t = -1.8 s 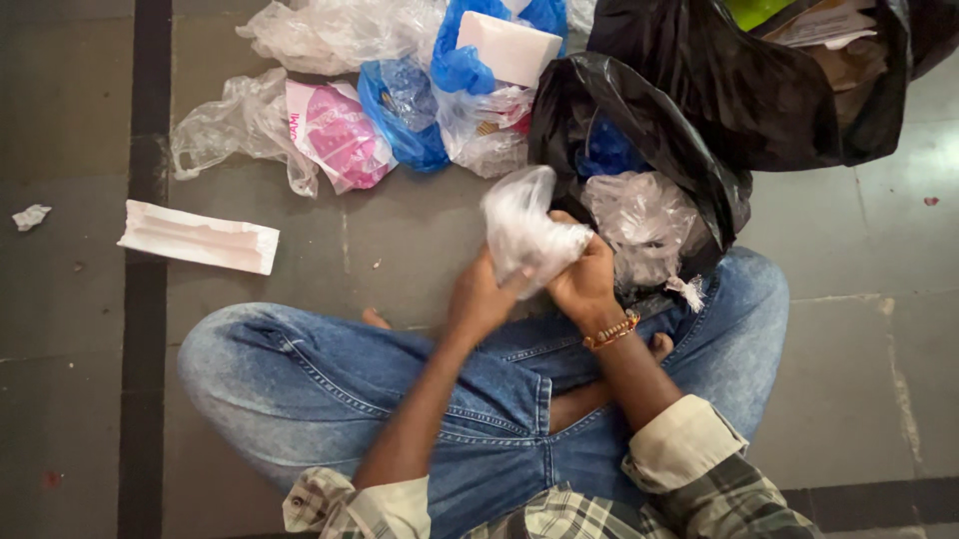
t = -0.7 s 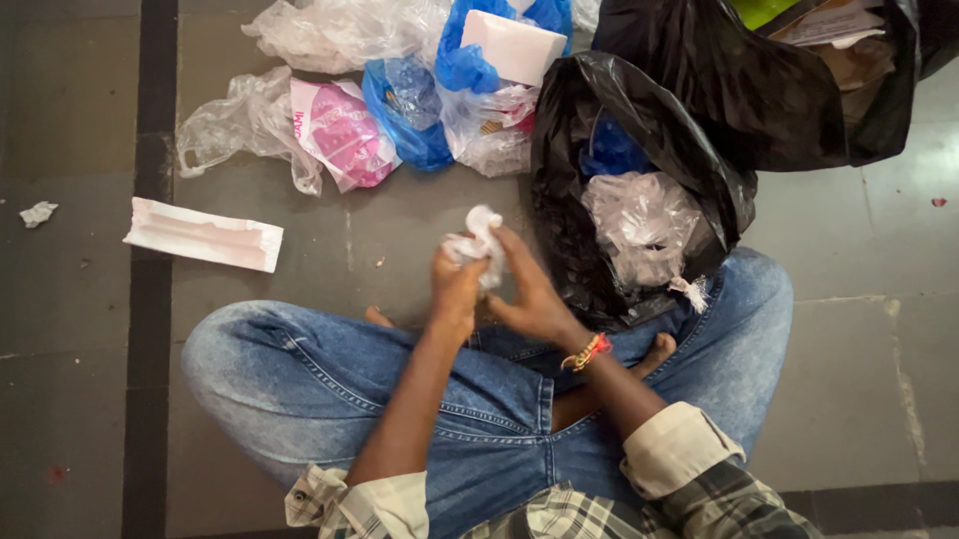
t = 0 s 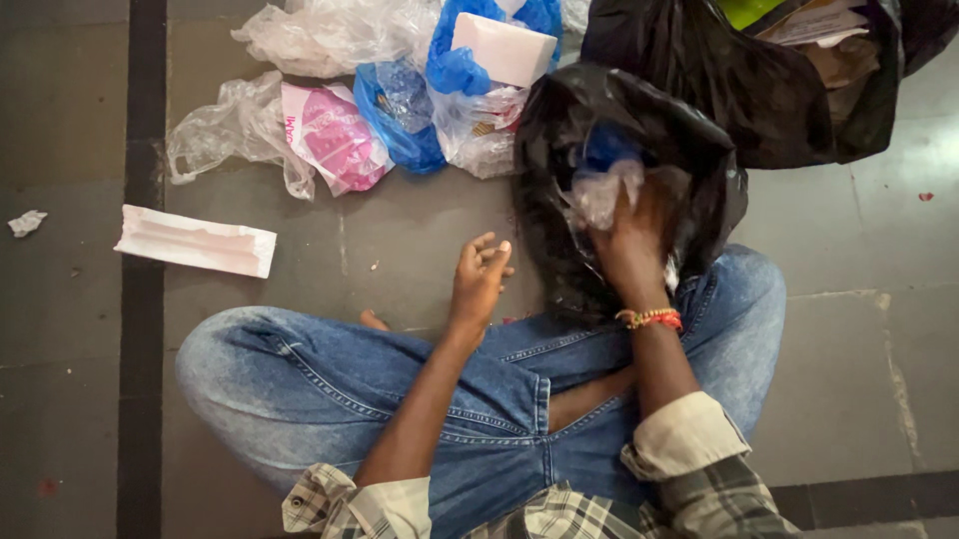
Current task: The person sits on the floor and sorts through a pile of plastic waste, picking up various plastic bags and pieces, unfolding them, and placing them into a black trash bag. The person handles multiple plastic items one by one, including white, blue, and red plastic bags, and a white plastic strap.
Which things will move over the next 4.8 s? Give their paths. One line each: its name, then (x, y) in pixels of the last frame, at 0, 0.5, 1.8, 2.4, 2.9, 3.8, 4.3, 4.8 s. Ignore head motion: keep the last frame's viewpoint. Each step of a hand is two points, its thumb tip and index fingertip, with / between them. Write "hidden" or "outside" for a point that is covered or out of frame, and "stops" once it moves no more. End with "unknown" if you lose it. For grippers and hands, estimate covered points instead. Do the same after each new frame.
small translucent white plastic bag: (607, 192) (613, 178) (578, 217) (578, 217) (578, 217) (578, 217) hidden hidden
white foam block: (503, 49) (503, 49) (503, 49) (503, 49) (401, 225) (530, 195) (595, 190) (590, 192)
long white foam tray: (196, 241) (196, 241) (234, 257) (264, 247) (265, 261) (234, 255) stops
pink and white printed bag: (334, 138) (334, 138) (334, 138) (254, 200) (256, 212) stops
blue plastic bag: (399, 117) (399, 117) (399, 117) (293, 205) (305, 211) stops
blue plastic bag: (541, 18) (541, 18) outside (411, 124) (435, 142) stops
thin clear plastic carrier bag: (237, 130) (237, 130) (237, 130) (160, 193) (161, 212) stops
large clear plastic wrap: hidden hidden outside (372, 90) (396, 97) stops
small white foam scrap: hidden hidden (571, 20) (422, 151) stops
left hand: (505, 248)/(495, 237) (504, 246)/(502, 241) (203, 210)/(161, 228) (227, 185)/(229, 202) (255, 180)/(171, 204) (373, 219)/(330, 176) (527, 275)/(500, 229) (501, 263)/(490, 229)
right hand: (590, 224)/(629, 181) (585, 202)/(640, 163) (585, 44)/outside (459, 170)/(435, 110) (455, 235)/(443, 173) (530, 243)/(581, 196) (603, 231)/(605, 197) (583, 216)/(600, 186)

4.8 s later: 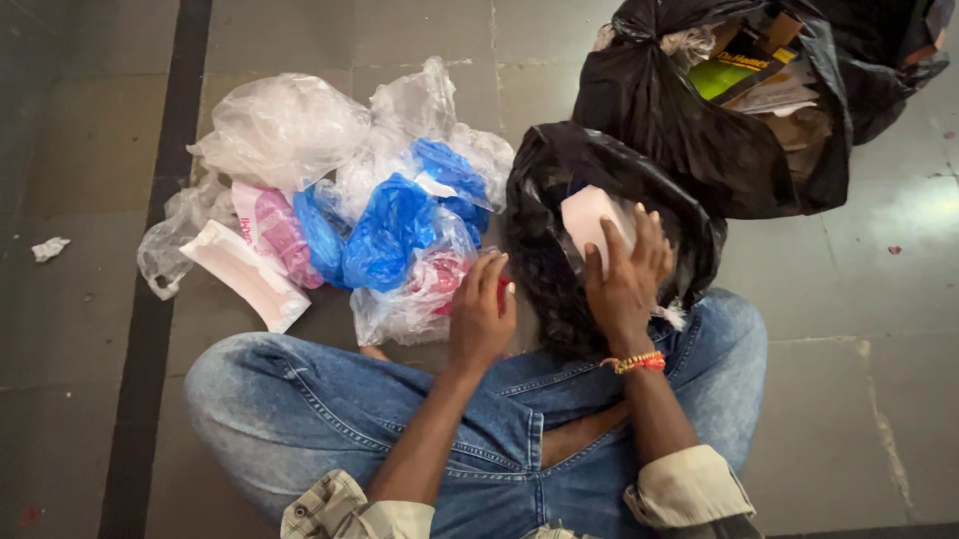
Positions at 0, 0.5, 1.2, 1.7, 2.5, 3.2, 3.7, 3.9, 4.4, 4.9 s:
blue plastic bag: (390, 232) (410, 230) (526, 269) (510, 302) (469, 245) (508, 277) (456, 248) (430, 246) (505, 266) (500, 246)
left hand: (510, 289)/(501, 256) (387, 268)/(369, 254) (466, 281)/(478, 268) (433, 269)/(450, 270) (454, 261)/(458, 255) (420, 264)/(413, 259) (468, 279)/(466, 274) (436, 272)/(432, 257) (424, 266)/(430, 267) (420, 265)/(382, 252)
right hand: (589, 248)/(606, 220) (493, 316)/(494, 289) (566, 261)/(554, 252) (568, 272)/(538, 283) (565, 259)/(583, 228) (588, 257)/(567, 261) (532, 281)/(529, 275) (563, 265)/(565, 254) (566, 263)/(570, 266) (583, 265)/(575, 252)

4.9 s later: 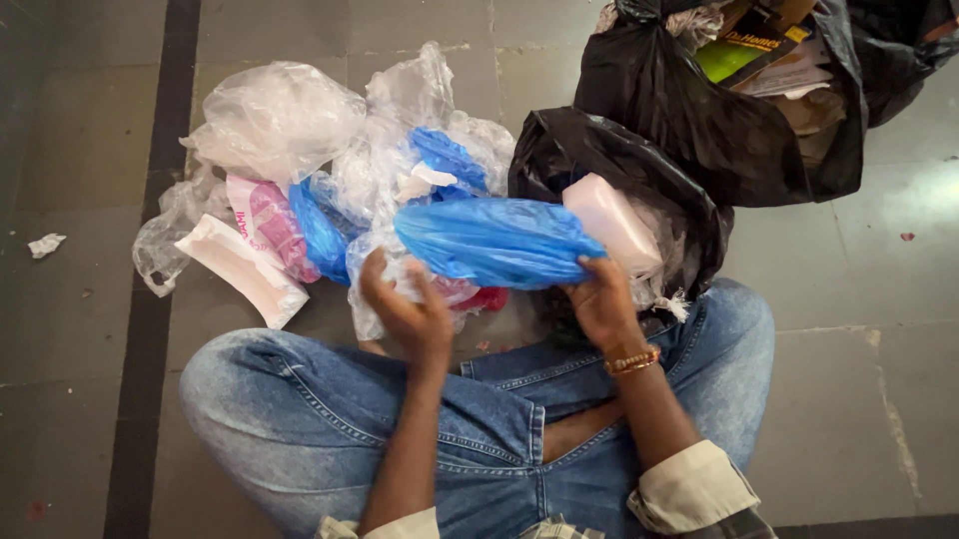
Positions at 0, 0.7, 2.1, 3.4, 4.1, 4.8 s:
blue plastic bag: (498, 243) (502, 267) (488, 283) (653, 219) stops
crumpled clear plastic bag: (390, 262) (390, 262) (390, 262) (390, 262) (453, 269) (506, 305)
left hand: (416, 262)/(377, 249) (450, 269)/(458, 260) (473, 282)/(497, 284) (502, 288)/(500, 276) (419, 276)/(400, 269) (486, 279)/(509, 274)
right hand: (583, 260)/(575, 246) (556, 274)/(554, 240) (496, 321)/(492, 291) (647, 235)/(673, 226) (515, 291)/(519, 275) (519, 298)/(518, 267)

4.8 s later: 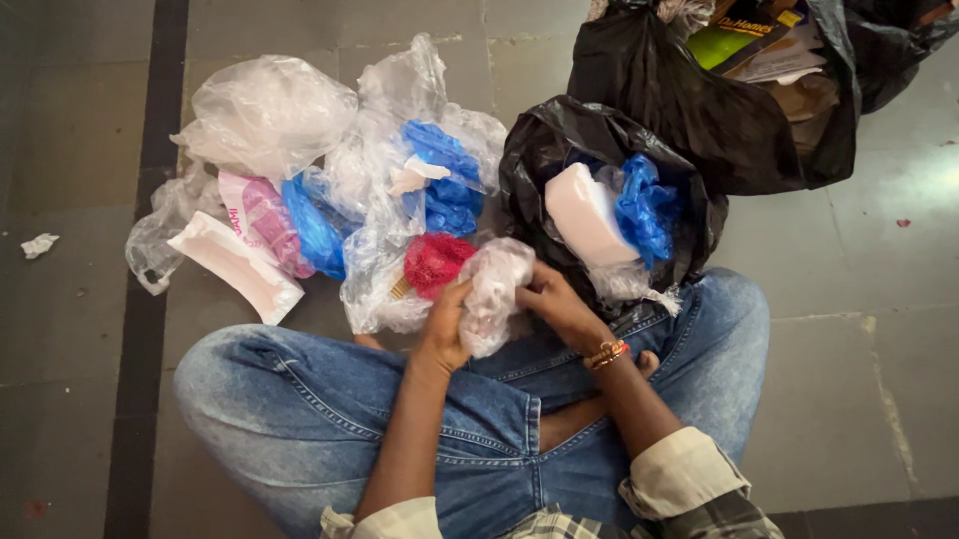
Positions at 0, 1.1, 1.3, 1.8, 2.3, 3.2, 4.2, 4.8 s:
crumpled clear plastic bag: (493, 293) (452, 287) (510, 267) (536, 258) (506, 280) (522, 264) (534, 176) (536, 183)
red plastic bag: (437, 264) (437, 264) (437, 264) (437, 264) (437, 264) (437, 264) (437, 264) (458, 286)
left hand: (478, 270)/(501, 264) (424, 271)/(417, 272) (501, 286)/(486, 270) (512, 287)/(503, 290) (477, 289)/(489, 272) (500, 275)/(497, 262) (506, 281)/(504, 274) (422, 284)/(412, 277)
right hand: (512, 289)/(511, 258) (493, 319)/(486, 298) (539, 275)/(533, 266) (568, 258)/(548, 248) (512, 285)/(515, 276) (536, 270)/(545, 249) (510, 204)/(530, 193) (491, 300)/(484, 279)

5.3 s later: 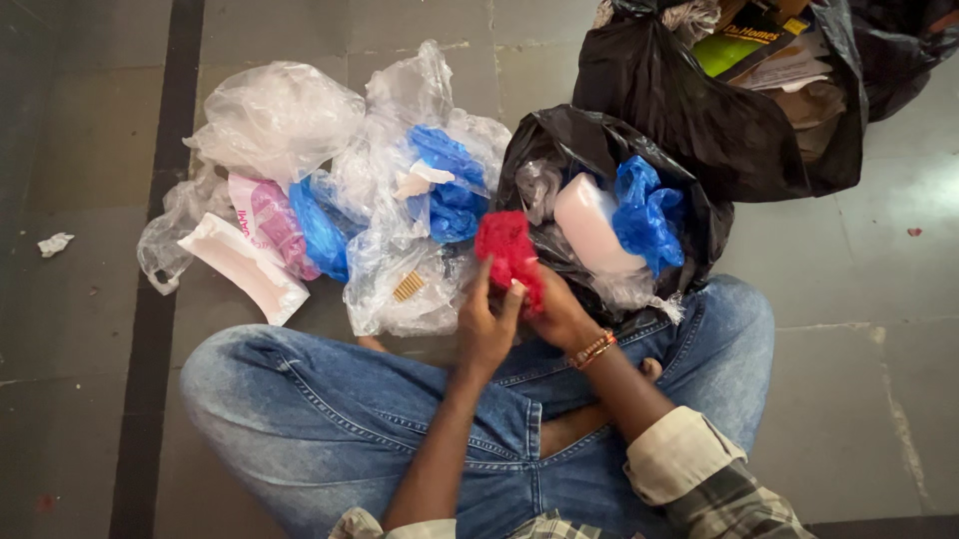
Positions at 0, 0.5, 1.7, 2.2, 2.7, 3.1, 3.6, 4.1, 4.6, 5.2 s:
blue plastic bag: (646, 214) (646, 214) (646, 214) (646, 214) (646, 214) (646, 214) (646, 214) (646, 214) (646, 214) (659, 195)
red plastic bag: (508, 255) (522, 266) (552, 208) (539, 201) stops
small corrugated cardboard scrap: (408, 286) (408, 286) (408, 286) (408, 286) (413, 276) (418, 268) (460, 283) hidden hidden hidden
clear plastic bag with handles: (400, 273) (400, 273) (400, 273) (400, 273) (400, 273) (400, 273) (400, 273) (400, 273) (388, 265) (378, 233)
left hand: (518, 288)/(491, 261) (490, 288)/(494, 285) (458, 281)/(464, 273) (368, 227)/(361, 219) (407, 286)/(418, 276) (430, 284)/(415, 253) (478, 297)/(461, 245) (424, 244)/(411, 228) (437, 293)/(441, 277) (435, 245)/(426, 240)
right hand: (525, 254)/(506, 259) (533, 252)/(523, 245) (516, 250)/(547, 200) (512, 258)/(513, 225) (509, 255)/(528, 218) (510, 258)/(520, 230) (487, 293)/(485, 281) (764, 64)/(801, 21) (460, 313)/(452, 282) (573, 216)/(585, 193)

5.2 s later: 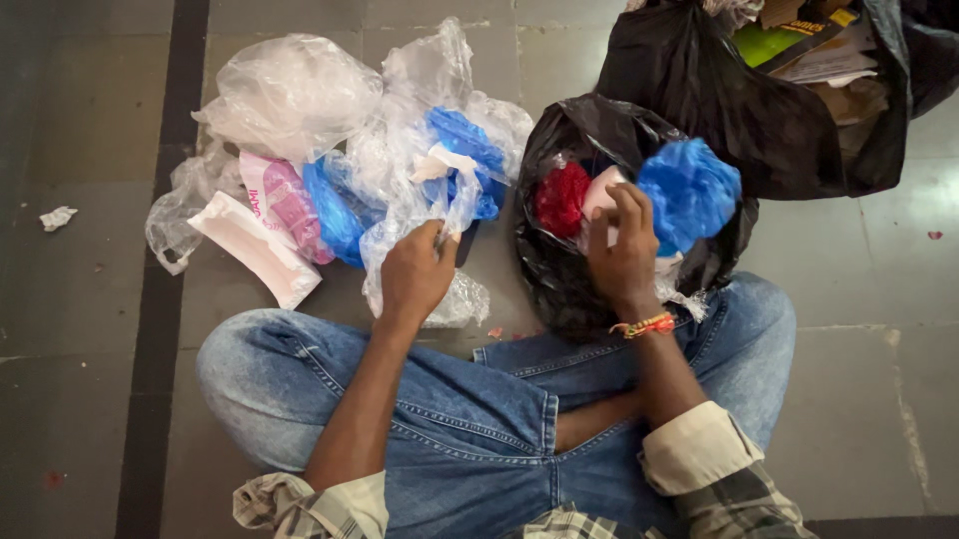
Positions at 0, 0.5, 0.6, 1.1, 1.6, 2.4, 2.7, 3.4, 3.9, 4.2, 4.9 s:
blue plastic bag: (688, 193) (669, 205) (672, 204) (681, 218) stops
clear plastic bag with handles: (420, 228) (423, 226) (424, 227) (441, 289) (514, 229) (496, 256) (485, 251) (520, 259) (507, 250) (506, 270) (523, 258)
left hand: (454, 236)/(444, 231) (453, 236)/(448, 231) (448, 234)/(443, 229) (438, 246)/(454, 253) (352, 224)/(373, 235) (473, 252)/(479, 242) (453, 244)/(468, 235) (466, 242)/(467, 255) (427, 221)/(434, 226) (463, 231)/(468, 240) (456, 259)/(449, 242)
right hand: (596, 212)/(610, 188) (621, 224)/(653, 205) (635, 214)/(664, 206) (509, 284)/(535, 231) (578, 240)/(580, 240) (521, 275)/(532, 249) (552, 251)/(545, 254) (590, 241)/(589, 240) (583, 241)/(601, 224) (526, 275)/(555, 234) (578, 249)/(587, 239)

